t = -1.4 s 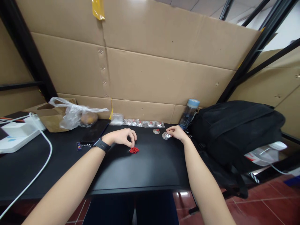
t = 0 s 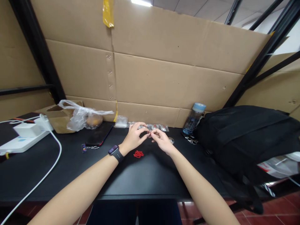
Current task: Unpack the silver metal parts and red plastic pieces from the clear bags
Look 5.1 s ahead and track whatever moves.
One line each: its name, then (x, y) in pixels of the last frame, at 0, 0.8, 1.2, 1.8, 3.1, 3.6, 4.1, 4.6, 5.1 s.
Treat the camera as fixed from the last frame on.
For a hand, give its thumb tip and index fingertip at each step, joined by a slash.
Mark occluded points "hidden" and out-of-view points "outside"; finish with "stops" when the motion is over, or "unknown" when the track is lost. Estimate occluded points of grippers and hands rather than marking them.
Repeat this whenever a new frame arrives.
silver metal disc: (150, 134) (152, 135) (169, 139) stops
red plastic piece: (150, 134) (149, 140) (142, 152) (141, 154) hidden hidden hidden hidden hidden
small clear bag: (164, 128) (164, 128) (164, 128) (164, 128) (168, 131) (155, 138) (157, 142) (154, 145) (155, 142)
silver metal disc: hidden hidden hidden hidden (168, 131) (155, 137) (155, 141) (153, 142) (154, 140)
left hand: (149, 134)/(150, 132) (147, 140)/(147, 141) (141, 152)/(142, 151) (144, 149)/(141, 152) (140, 145)/(143, 139) (140, 145)/(144, 139) (149, 140)/(151, 139) (152, 137)/(151, 139) (151, 141)/(152, 134)
right hand: (151, 134)/(151, 135) (151, 139)/(152, 132) (169, 142)/(167, 136) (166, 137)/(166, 136) (171, 128)/(169, 128) (156, 134)/(155, 137) (155, 135)/(154, 135) (154, 142)/(154, 140) (155, 135)/(155, 135)

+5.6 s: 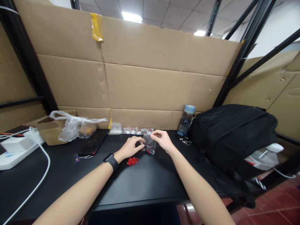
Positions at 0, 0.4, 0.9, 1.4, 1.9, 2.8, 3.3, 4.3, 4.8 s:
small clear bag: (149, 144) (147, 139) (146, 138) (126, 122) (117, 128) stops
silver metal disc: (150, 148) (144, 152) (144, 152) (144, 152) (143, 152) (144, 136) (144, 139) (164, 142) (164, 143)
red plastic piece: hidden (143, 150) (143, 150) (143, 150) (143, 149) (146, 138) (143, 141) (136, 153) (135, 157)
left hand: (144, 145)/(146, 143) (143, 140)/(144, 141) (146, 149)/(147, 142) (124, 130)/(128, 128) (112, 138)/(119, 133) (141, 141)/(143, 138) (143, 141)/(143, 141) (135, 150)/(135, 151) (135, 154)/(135, 154)
right hand: (150, 136)/(151, 137) (148, 141)/(149, 132) (148, 140)/(150, 135) (148, 137)/(147, 135) (144, 151)/(143, 143) (144, 143)/(146, 134) (143, 146)/(144, 137) (164, 145)/(162, 140) (164, 146)/(163, 141)

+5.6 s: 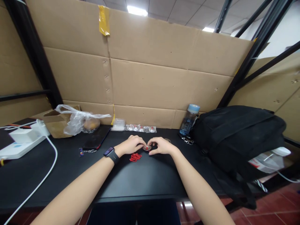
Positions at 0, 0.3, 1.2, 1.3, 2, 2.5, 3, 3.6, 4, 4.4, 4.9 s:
silver metal disc: (147, 148) (148, 145) (147, 142) (146, 144) (166, 141) (166, 141) hidden hidden hidden (166, 142) (166, 142)
red plastic piece: (147, 149) (148, 150) (148, 143) (147, 144) (138, 155) hidden hidden hidden hidden hidden hidden
small clear bag: (152, 129) (152, 129) (152, 129) (152, 129) (152, 129) (152, 129) (149, 129) (149, 138) (151, 140) (154, 140) (153, 140)
left hand: (144, 146)/(147, 148) (146, 147)/(148, 147) (148, 142)/(148, 144) (147, 143)/(147, 145) (136, 157)/(136, 156) (138, 149)/(137, 149) (135, 145)/(138, 141) (142, 147)/(147, 140) (145, 144)/(149, 137) (145, 148)/(149, 146) (145, 148)/(149, 145)
right hand: (149, 154)/(148, 147) (148, 148)/(147, 147) (150, 141)/(149, 140) (150, 143)/(149, 142) (168, 139)/(167, 140) (162, 139)/(163, 135) (152, 133)/(150, 126) (150, 142)/(150, 139) (155, 137)/(153, 139) (159, 133)/(157, 135) (158, 132)/(157, 134)

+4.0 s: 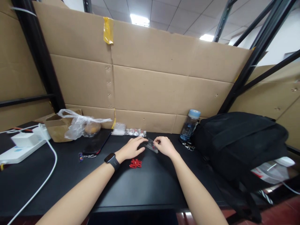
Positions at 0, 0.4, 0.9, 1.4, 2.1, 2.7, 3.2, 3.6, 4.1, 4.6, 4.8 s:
small clear bag: (151, 146) (154, 146) (154, 146) (155, 144) (153, 138) (149, 137) (148, 139) (149, 137) (146, 136) (120, 128) (120, 128)
left hand: (145, 149)/(149, 143) (145, 154)/(149, 152) (145, 154)/(149, 151) (145, 153)/(148, 150) (144, 144)/(148, 134) (146, 144)/(147, 147) (146, 145)/(147, 148) (145, 143)/(146, 146) (140, 141)/(143, 142) (119, 132)/(120, 132) (121, 134)/(122, 133)
right hand: (155, 143)/(154, 145) (159, 139)/(158, 140) (158, 137)/(158, 140) (159, 136)/(158, 138) (159, 133)/(158, 135) (149, 142)/(153, 137) (153, 141)/(154, 140) (150, 143)/(152, 138) (151, 145)/(150, 135) (152, 145)/(150, 138) (152, 145)/(150, 140)

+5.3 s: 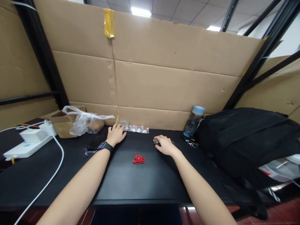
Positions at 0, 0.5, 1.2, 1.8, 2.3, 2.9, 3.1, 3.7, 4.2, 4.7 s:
silver metal disc: (156, 142) (154, 144) (149, 135) (160, 137) (170, 143) stops
red plastic piece: hidden (155, 142) (149, 137) (148, 138) (142, 155) hidden hidden hidden hidden hidden
silver metal disc: hidden hidden (157, 146) (157, 146) (157, 146) (157, 146) (156, 146) (151, 146) (151, 140) (150, 138)
red plastic piece: hidden hidden hidden (157, 147) (157, 147) (157, 147) (157, 147) (153, 149) (151, 143) (150, 140)
left hand: (126, 132)/(125, 129) (131, 130)/(132, 128) (149, 139)/(150, 138) (146, 140)/(146, 141) (140, 156)/(141, 156) (142, 149)/(143, 150) (144, 145)/(146, 146) (150, 147)/(152, 148) (149, 141)/(148, 143) (149, 137)/(150, 139)
right hand: (157, 146)/(154, 139) (153, 147)/(152, 138) (150, 142)/(152, 132) (163, 142)/(160, 134) (172, 147)/(169, 141) (168, 147)/(164, 140) (159, 149)/(157, 146) (153, 146)/(152, 144) (152, 139)/(150, 137) (148, 145)/(150, 134)

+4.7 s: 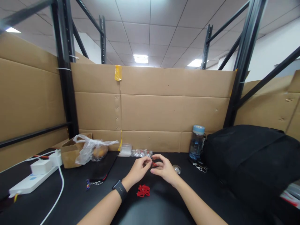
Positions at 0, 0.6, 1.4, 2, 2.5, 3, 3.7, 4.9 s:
silver metal disc: (153, 164) (153, 165) (174, 167) hidden hidden (176, 169) stops
red plastic piece: (154, 166) (154, 166) (147, 190) hidden hidden hidden hidden hidden
small clear bag: (142, 153) (142, 153) (142, 153) (142, 153) (144, 157) (152, 170) (156, 167) (129, 147)
silver metal disc with red piece: hidden hidden hidden (143, 154) (144, 157) (153, 170) (155, 168) (154, 173)
left hand: (152, 162)/(153, 164) (151, 169)/(152, 168) (143, 187)/(147, 190) (143, 169)/(143, 163) (143, 168)/(144, 159) (150, 173)/(151, 169) (150, 174)/(149, 157) (130, 153)/(133, 152)
right hand: (152, 172)/(152, 159) (153, 175)/(150, 161) (177, 171)/(173, 163) (169, 168)/(167, 162) (161, 174)/(158, 168) (154, 176)/(151, 168) (161, 157)/(160, 159) (158, 162)/(156, 158)

